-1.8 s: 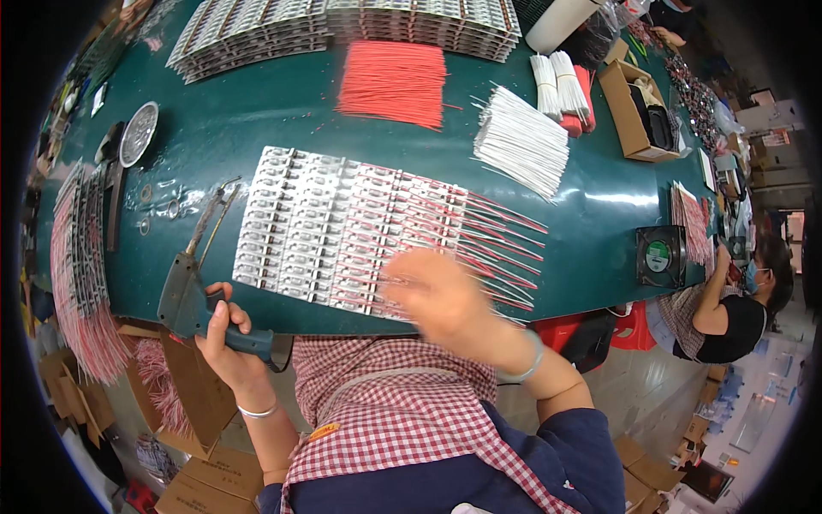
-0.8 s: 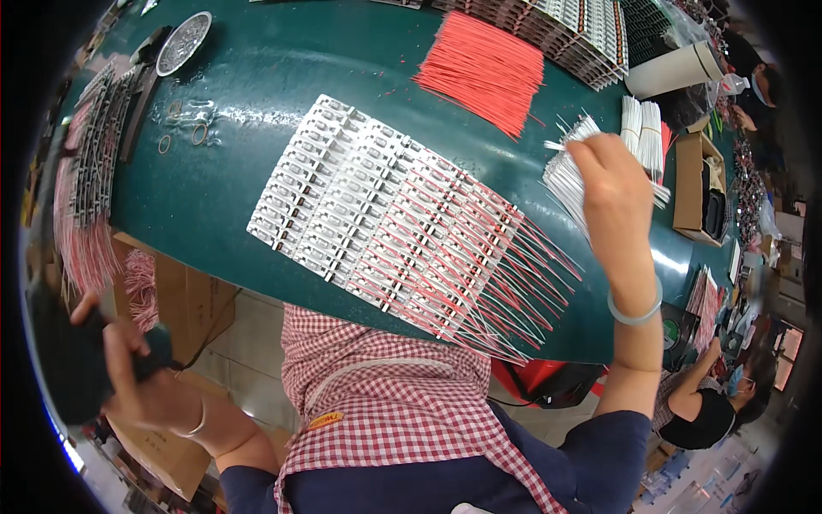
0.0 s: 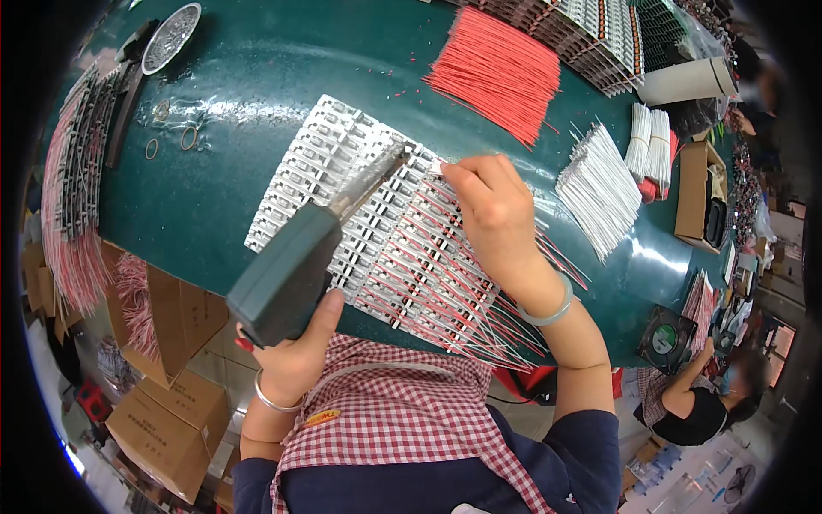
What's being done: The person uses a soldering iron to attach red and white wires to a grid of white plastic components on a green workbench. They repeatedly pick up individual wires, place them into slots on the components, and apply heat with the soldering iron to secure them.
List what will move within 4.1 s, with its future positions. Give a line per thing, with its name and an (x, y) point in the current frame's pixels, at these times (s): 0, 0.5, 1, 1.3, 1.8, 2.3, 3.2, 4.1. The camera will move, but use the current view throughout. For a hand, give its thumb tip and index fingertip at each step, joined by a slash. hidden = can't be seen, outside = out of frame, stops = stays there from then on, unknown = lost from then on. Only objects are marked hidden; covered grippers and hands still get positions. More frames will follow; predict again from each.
dark green soldering gun: (293, 263) (346, 257) (365, 261) (338, 267) (338, 275) (344, 274) (330, 284) (350, 269)
left hand: (330, 297)/(307, 261) (363, 285)/(351, 267) (370, 285)/(356, 276) (356, 291)/(346, 273) (358, 298)/(345, 277) (359, 294)/(351, 280) (348, 305)/(337, 286) (357, 290)/(352, 280)
right hand: (465, 189)/(450, 167) (461, 196)/(451, 171) (459, 196)/(449, 170) (459, 196)/(449, 170) (456, 201)/(444, 181) stops

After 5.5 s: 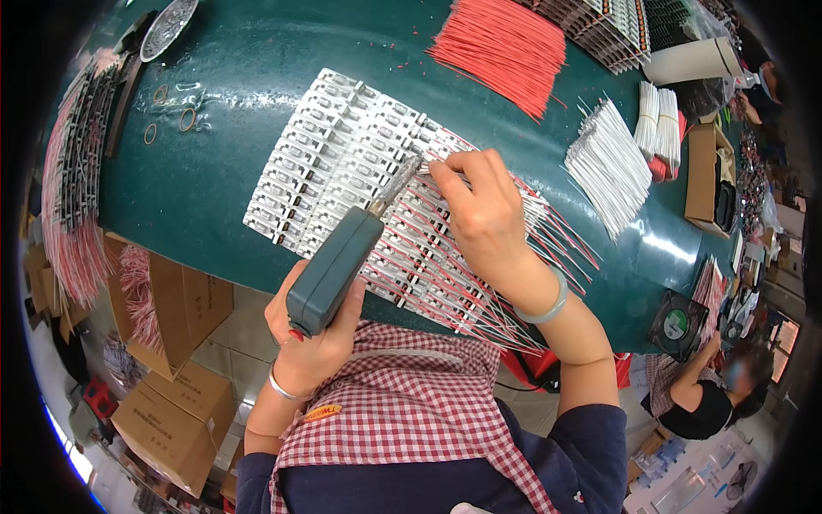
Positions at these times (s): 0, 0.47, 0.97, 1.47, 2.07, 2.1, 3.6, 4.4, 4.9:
dark green soldering gun: (340, 261) (342, 260) (312, 276) (328, 277) (317, 287) (313, 290) (333, 291) (335, 292) (328, 310)
small bunch of white wires: (488, 185) (487, 185) (487, 186) (483, 195) (484, 194) (483, 194) (479, 207) stops
left hand: (356, 283)/(346, 271) (357, 285)/(347, 271) (344, 302)/(328, 280) (346, 298)/(336, 281) (342, 302)/(330, 285) (338, 304)/(325, 285) (351, 308)/(341, 295) (351, 312)/(340, 295) (346, 321)/(337, 309)
right hand: (451, 192)/(441, 168) (450, 191)/(441, 169) (450, 191)/(442, 167) (447, 200)/(436, 177) (447, 199)/(436, 176) (447, 199)/(436, 176) (446, 210)/(434, 187) (439, 212)/(427, 197) (440, 216)/(429, 194)

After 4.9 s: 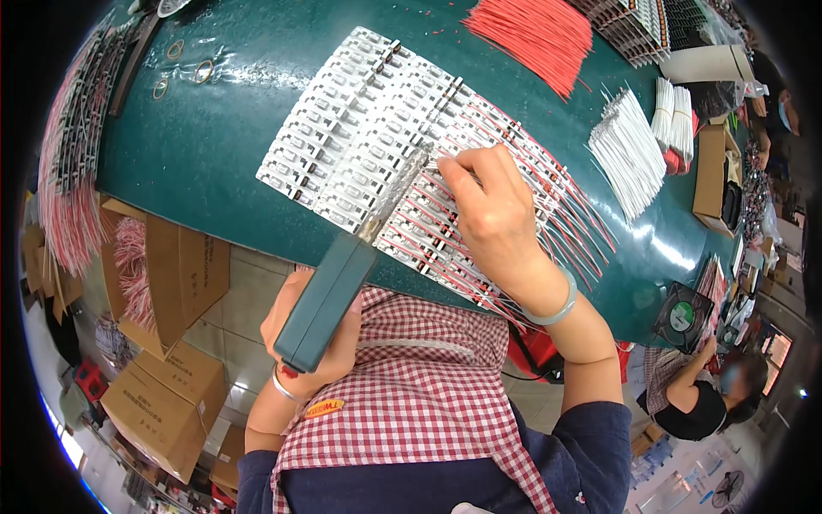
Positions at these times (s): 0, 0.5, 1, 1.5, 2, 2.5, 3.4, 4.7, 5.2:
dark green soldering gun: (331, 288) (331, 283) (340, 282) (348, 277) (334, 288) (333, 289) (346, 285) (337, 291) (318, 307)
small bunch of white wires: (496, 186) (493, 201) (494, 200) (495, 199) (494, 197) (499, 205) (491, 205) (486, 214) (485, 215)
left hand: (350, 302)/(341, 287) (348, 302)/(337, 281) (354, 301)/(344, 284) (355, 298)/(348, 280) (351, 306)/(344, 287) (350, 306)/(341, 285) (354, 306)/(349, 290) (348, 311)/(341, 296) (340, 321)/(329, 303)
right hand: (459, 190)/(450, 165) (452, 201)/(445, 175) (455, 198)/(446, 173) (455, 196)/(450, 172) (454, 195)/(450, 171) (460, 199)/(455, 177) (451, 204)/(445, 178) (448, 209)/(440, 190) (447, 212)/(441, 191)

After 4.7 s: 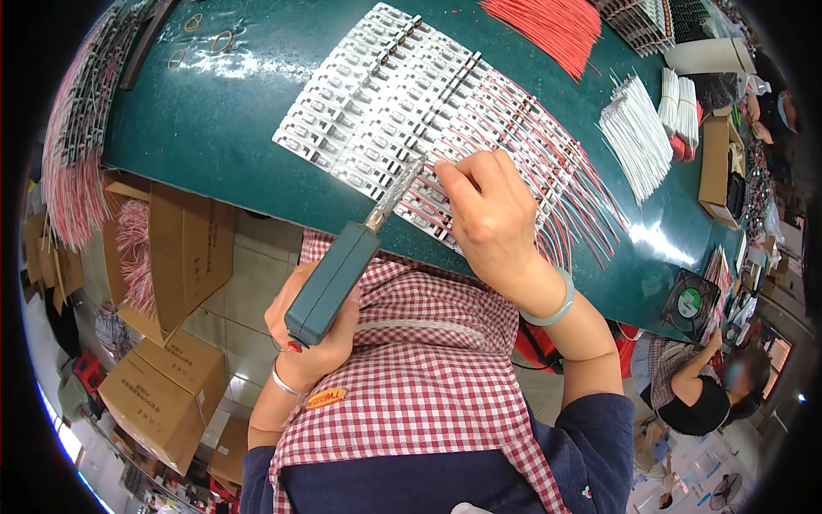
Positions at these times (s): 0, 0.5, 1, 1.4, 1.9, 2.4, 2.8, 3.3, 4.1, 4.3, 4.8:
dark green soldering gun: (338, 272) (317, 289) (320, 287) (334, 281) (319, 287) (325, 291) (329, 292) (303, 299) (290, 291) (291, 292) (303, 300)
small bunch of white wires: (493, 193) (493, 193) (487, 206) (487, 205) (486, 204) (482, 212) (479, 213) hidden hidden hidden hidden
small bunch of white wires: hidden hidden hidden hidden hidden hidden hidden hidden (633, 134) (630, 156) (476, 225)
left hand: (349, 294)/(342, 277) (340, 305)/(329, 285) (340, 304)/(327, 282) (347, 301)/(336, 285) (343, 303)/(327, 280) (343, 309)/(329, 291) (341, 308)/(332, 294) (327, 311)/(314, 293) (320, 302)/(303, 283) (326, 303)/(306, 285) (330, 315)/(318, 296)
right hand: (454, 188)/(446, 167) (453, 191)/(447, 168) (447, 200)/(440, 178) (444, 201)/(438, 179) (444, 199)/(438, 177) (439, 200)/(432, 185) (437, 204)/(433, 186) (445, 204)/(439, 188) (626, 138)/(626, 132) (613, 140)/(607, 126) (440, 220)/(427, 198)

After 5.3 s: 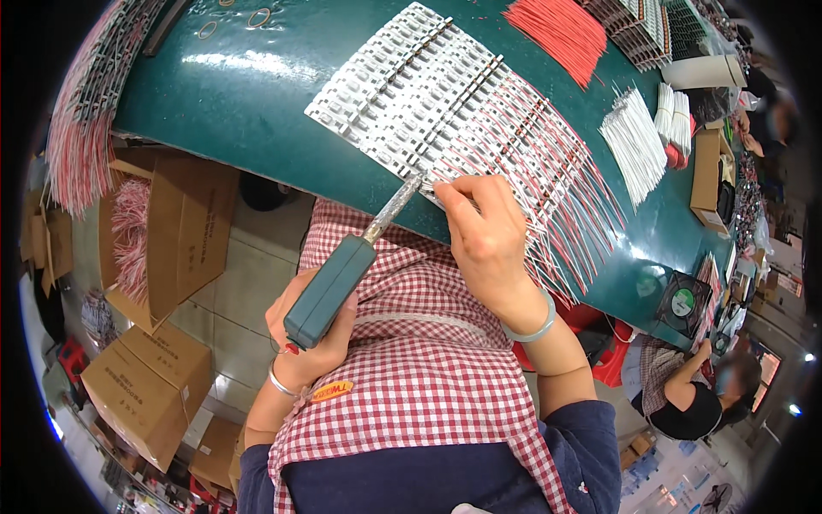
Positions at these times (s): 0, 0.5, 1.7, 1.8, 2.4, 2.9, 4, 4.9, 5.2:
dark green soldering gun: (334, 281) (326, 291) (329, 291) (314, 298) (320, 284) (338, 273) (229, 253) (282, 271) (286, 268)
small bunch of white wires: (488, 213) (486, 212) (480, 222) (480, 222) (496, 218) (492, 202) (489, 201) (431, 181) (431, 176)
left hand: (349, 299)/(340, 282) (345, 304)/(336, 288) (341, 306)/(333, 291) (337, 312)/(328, 295) (342, 304)/(332, 282) (352, 294)/(343, 274) (285, 274)/(248, 228) (306, 284)/(294, 270) (307, 284)/(296, 266)
right hand: (456, 209)/(443, 184) (454, 211)/(443, 184) (446, 215)/(440, 189) (446, 215)/(441, 191) (461, 201)/(456, 186) (457, 194)/(451, 176) (456, 189)/(448, 172) (394, 171)/(384, 154) (399, 168)/(385, 150)

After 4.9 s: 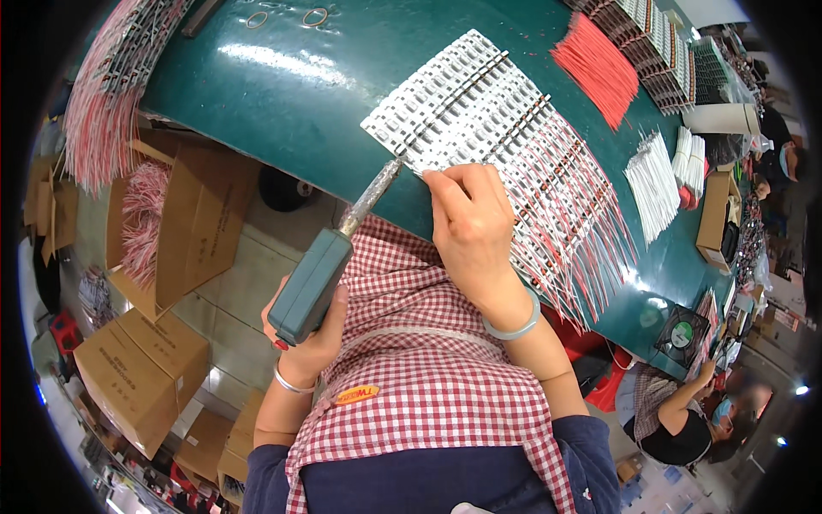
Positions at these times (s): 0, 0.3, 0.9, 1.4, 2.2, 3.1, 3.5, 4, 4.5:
dark green soldering gun: (316, 276) (321, 274) (324, 277) (329, 280) (316, 285) (325, 283) (324, 281) (338, 270) (331, 273)
left hand: (339, 291)/(329, 277) (340, 291)/(332, 273) (342, 290)/(336, 275) (342, 293)/(335, 280) (341, 296)/(330, 279) (346, 293)/(338, 279) (344, 294)/(335, 275) (352, 283)/(346, 265) (350, 284)/(344, 269)
right hand: (437, 192)/(432, 174) (443, 190)/(434, 172) (445, 193)/(434, 173) (441, 198)/(430, 175) (441, 193)/(432, 174) (447, 189)/(439, 169) (445, 185)/(441, 170) (451, 176)/(447, 162) (448, 177)/(445, 164)

